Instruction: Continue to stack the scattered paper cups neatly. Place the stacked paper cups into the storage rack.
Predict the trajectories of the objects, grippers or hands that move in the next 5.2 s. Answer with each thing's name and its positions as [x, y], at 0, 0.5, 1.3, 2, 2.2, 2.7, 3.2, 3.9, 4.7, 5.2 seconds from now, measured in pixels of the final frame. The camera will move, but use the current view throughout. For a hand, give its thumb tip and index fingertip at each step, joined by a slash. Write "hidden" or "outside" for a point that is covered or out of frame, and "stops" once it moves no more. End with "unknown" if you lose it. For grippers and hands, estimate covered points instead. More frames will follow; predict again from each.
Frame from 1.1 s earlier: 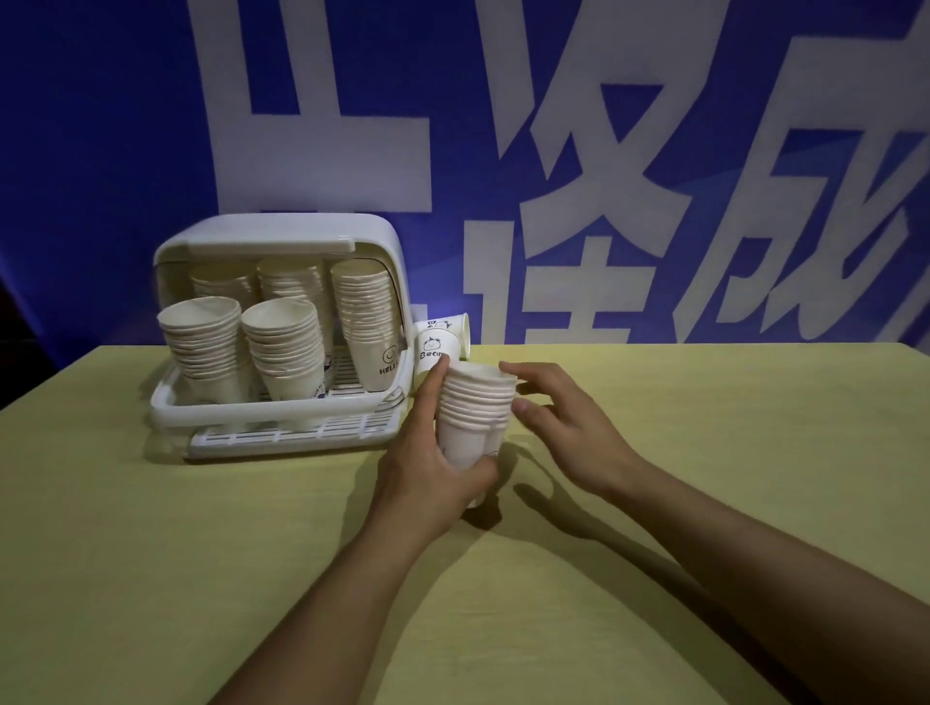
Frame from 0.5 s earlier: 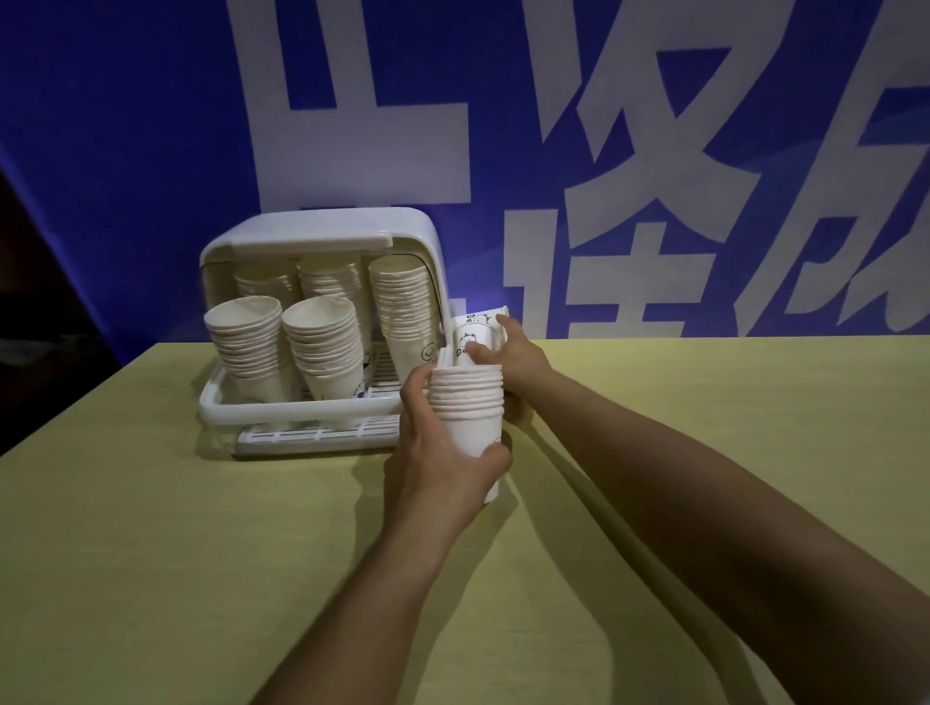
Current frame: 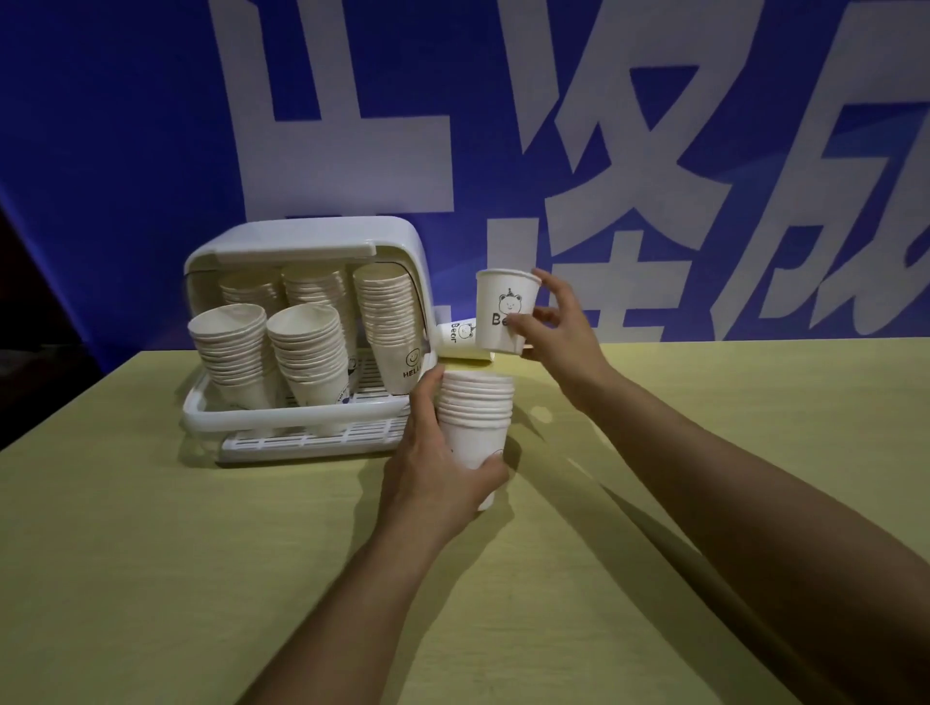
stack of white paper cups: [475, 429] [464, 425] [453, 417] [455, 420] [455, 418] [457, 421] [506, 426] [470, 387] [374, 331] [380, 356]
white paper cup with bear print: [504, 310] [464, 370] hidden hidden hidden hidden hidden hidden hidden hidden
white paper cup with bear print: [462, 339] [462, 339] [467, 341] [469, 348] [483, 357] [508, 346] [554, 358] hidden hidden hidden
left hand: [506, 459]/[441, 365] [499, 454]/[424, 351] [483, 447]/[422, 349] [482, 446]/[421, 349] [481, 448]/[421, 347] [482, 451]/[423, 347] [528, 476]/[460, 344] [500, 432]/[421, 302] [406, 348]/[335, 305] [356, 396]/[339, 359]
right hand: [507, 319]/[535, 272] [504, 362]/[484, 344] [484, 358]/[488, 322] [479, 378]/[476, 315] [497, 387]/[489, 336] [508, 375]/[520, 322] [549, 349]/[552, 299] [457, 392]/[486, 278] [388, 330]/[398, 274] [406, 364]/[423, 322]

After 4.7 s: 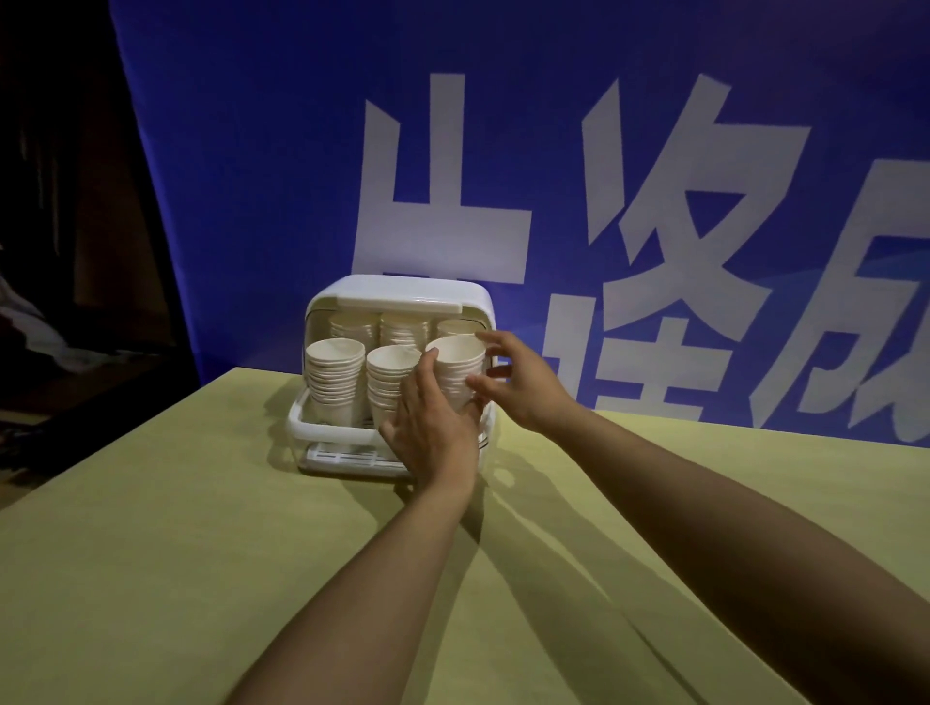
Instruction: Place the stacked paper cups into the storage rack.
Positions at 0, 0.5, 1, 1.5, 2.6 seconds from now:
stack of white paper cups: [456, 375] [455, 397] stops
clear rack lid with white handle: [398, 298] [398, 298] [398, 298] [411, 300] [398, 371]
left hand: [480, 393]/[429, 350] [431, 427]/[422, 394] [440, 429]/[433, 399] [353, 331]/[357, 287] [326, 429]/[340, 395]
right hand: [468, 375]/[480, 331] [475, 407]/[492, 373] [476, 409]/[490, 382] [475, 328]/[480, 290] [474, 438]/[460, 395]

